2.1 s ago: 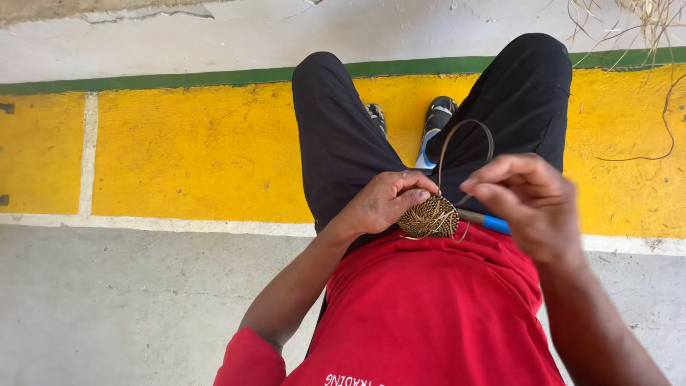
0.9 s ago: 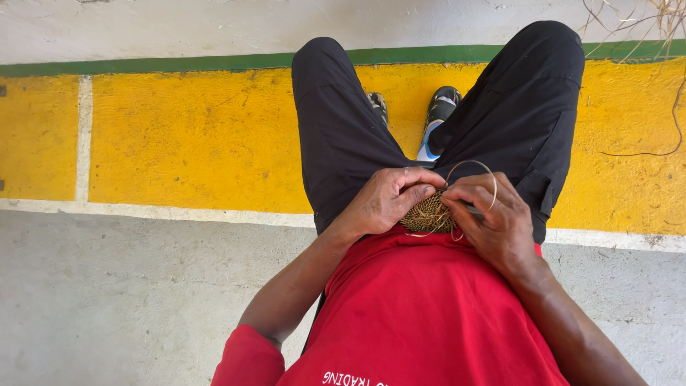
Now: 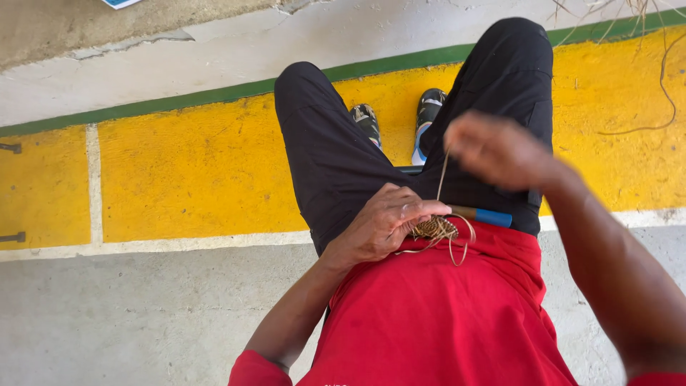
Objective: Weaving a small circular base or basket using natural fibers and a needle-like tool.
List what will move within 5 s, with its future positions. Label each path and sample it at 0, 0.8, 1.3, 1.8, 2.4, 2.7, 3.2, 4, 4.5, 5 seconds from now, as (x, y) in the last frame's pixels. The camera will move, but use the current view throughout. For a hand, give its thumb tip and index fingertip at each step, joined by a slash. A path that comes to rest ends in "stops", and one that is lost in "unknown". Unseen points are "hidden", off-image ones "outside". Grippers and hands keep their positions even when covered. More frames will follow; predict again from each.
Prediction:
small round woven fiber base: (432, 227) (436, 221) (430, 217) (422, 216) (427, 219) (435, 221) (431, 219) (428, 215) stops
thin fiber weaving strand: (443, 177) (439, 148) (461, 113) (461, 157) (476, 193) (460, 229) (443, 204) (448, 146) (457, 147) (455, 151)
left hand: (426, 220)/(447, 209) (431, 201)/(442, 198) (421, 191)/(430, 190) (419, 191)/(428, 187) (422, 196)/(433, 187) (427, 207)/(442, 198) (423, 198)/(435, 195) (419, 191)/(425, 192) (421, 189)/(430, 188) (419, 190)/(428, 187)
right hand: (457, 152)/(453, 144) (441, 55)/(459, 79) (478, 191)/(477, 182) (442, 207)/(442, 198) (441, 207)/(440, 197) (442, 195)/(430, 187) (444, 177)/(438, 168) (481, 91)/(474, 102) (446, 200)/(447, 188) (443, 199)/(446, 188)

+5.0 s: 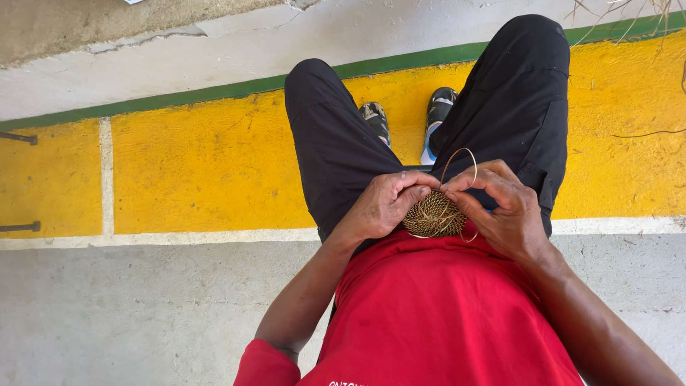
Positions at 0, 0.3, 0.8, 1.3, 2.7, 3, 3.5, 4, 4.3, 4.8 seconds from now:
small round woven fiber base: (434, 213) (432, 214) (439, 219) (442, 221) (426, 153) (418, 164) (413, 177) (402, 213) (404, 213) (413, 216)
thin fiber weaving strand: (465, 149) (472, 171) (465, 212) (444, 174) (476, 136) (443, 200) (449, 117) (434, 137) stops
left hand: (428, 188)/(437, 186) (430, 188)/(440, 181) (432, 204)/(447, 195) (432, 206)/(446, 197) (404, 188)/(384, 156) (403, 176)/(389, 163) (398, 166)/(383, 157) (392, 192)/(391, 192) (392, 195)/(399, 192) (405, 195)/(407, 193)
right hand: (451, 198)/(455, 187) (445, 201)/(447, 192) (448, 197)/(438, 193) (467, 153)/(462, 141) (455, 170)/(455, 156) (440, 183)/(444, 173) (432, 182)/(436, 173) (427, 210)/(429, 205) (428, 211)/(435, 207) (424, 176)/(418, 178)

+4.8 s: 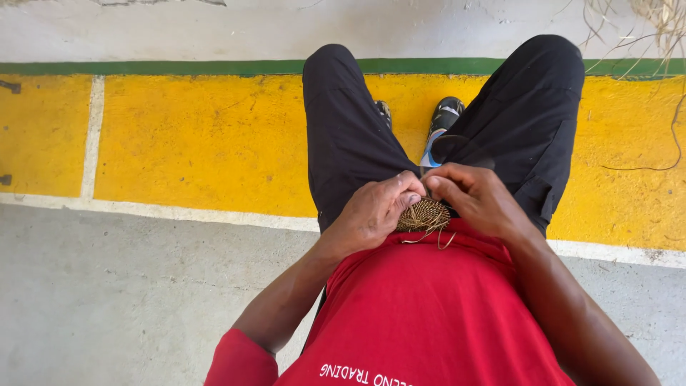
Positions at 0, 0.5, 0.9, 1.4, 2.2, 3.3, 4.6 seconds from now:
thin fiber weaving strand: (450, 137) (469, 141) (459, 171) (461, 142) (463, 165) (437, 175) (453, 149)
left hand: (418, 192)/(419, 192) (423, 190)/(429, 185) (420, 192)/(433, 188) (417, 186)/(431, 185) (418, 192)/(433, 189) (415, 204)/(433, 201) (421, 195)/(431, 191)
right hand: (438, 177)/(430, 179) (472, 157)/(464, 164) (460, 188)/(468, 176) (472, 190)/(474, 181) (443, 207)/(446, 198) (457, 150)/(454, 150) (454, 207)/(458, 186)

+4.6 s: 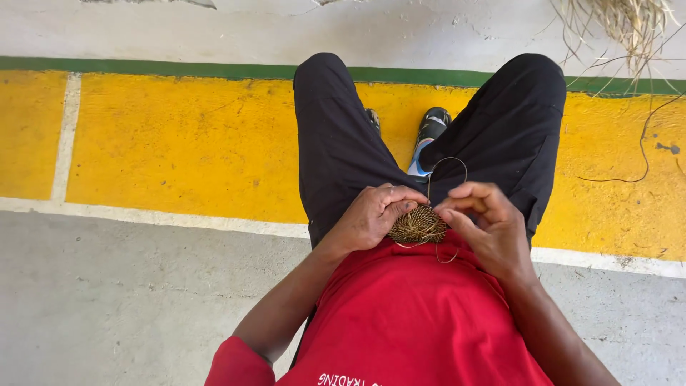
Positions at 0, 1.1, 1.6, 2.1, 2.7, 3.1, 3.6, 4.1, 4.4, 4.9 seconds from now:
thin fiber weaving strand: (448, 158) (453, 174) (441, 216) (446, 169) (436, 183) (447, 185) (448, 177) (445, 197) (441, 206) (432, 213)
right hand: (449, 214)/(453, 193) (443, 209)/(444, 201) (445, 216)/(442, 206) (465, 147)/(463, 143) (447, 146)/(465, 163) (483, 218)/(465, 206) (439, 207)/(439, 199) (432, 222)/(433, 209) (429, 221)/(430, 210) (441, 200)/(438, 194)

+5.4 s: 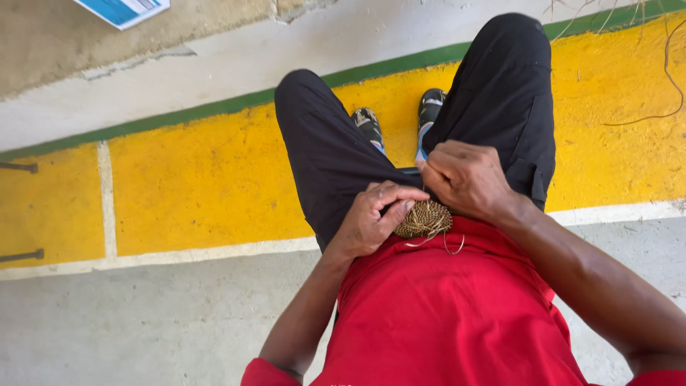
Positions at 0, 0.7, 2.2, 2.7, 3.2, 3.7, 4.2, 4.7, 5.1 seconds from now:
small round woven fiber base: (423, 219) (417, 187) (350, 81) (345, 76) (389, 92) (390, 91) (390, 88) (375, 89) (378, 81)
thin fiber weaving strand: (421, 166) (418, 136) hidden hidden hidden hidden hidden hidden hidden
small knife with wooden handle: hidden hidden outside (403, 1) (424, 133) (418, 128) (421, 122) (456, 81) (417, 122)
left hand: (412, 204)/(422, 196) (407, 166)/(415, 141) (339, 84)/(338, 79) (336, 84)/(334, 71) (386, 121)/(381, 92) (388, 119)/(382, 90) (385, 118)/(380, 87) (368, 118)/(365, 89) (378, 115)/(374, 80)
right hand: (421, 163)/(445, 175) (433, 179)/(432, 175) outside outside (415, 137)/(431, 92) (408, 131)/(424, 97) (416, 126)/(427, 90) (462, 91)/(463, 59) (406, 125)/(420, 92)

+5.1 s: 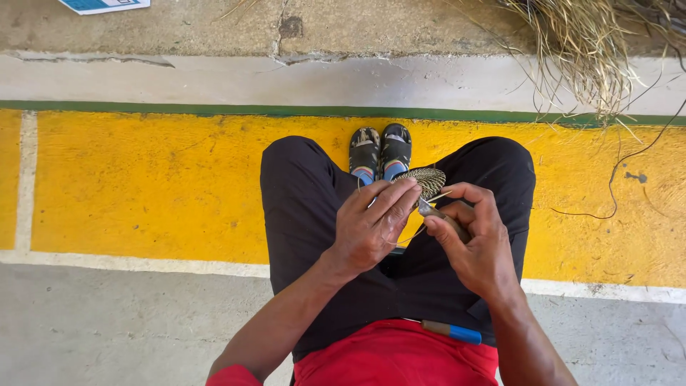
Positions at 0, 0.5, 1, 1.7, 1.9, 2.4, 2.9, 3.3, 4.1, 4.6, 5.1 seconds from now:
small round woven fiber base: (420, 183) (423, 184) (418, 191) (413, 197) (374, 181) (426, 178) (426, 177) (422, 180) (402, 178) (414, 183) (412, 180)
small knife with wooden handle: (442, 221) (448, 215) (449, 216) (450, 218) (569, 177) (443, 215) (448, 208) (448, 207) (492, 186) (443, 206) (455, 195)
left hand: (410, 211)/(418, 186) (412, 208)/(422, 187) (407, 211)/(416, 191) (399, 217)/(413, 197) (360, 198)/(368, 180) (413, 201)/(423, 179) (413, 203)/(424, 180) (410, 205)/(420, 183) (388, 198)/(398, 180) (399, 204)/(411, 183) (396, 200)/(408, 182)
right hand: (431, 222)/(450, 191) (441, 220)/(457, 190) (443, 222)/(451, 194) (449, 226)/(444, 201) (571, 183)/(565, 167) (435, 218)/(455, 189) (440, 213)/(457, 188) (442, 213)/(452, 185) (494, 197)/(497, 173) (434, 213)/(443, 192) (457, 206)/(458, 185)

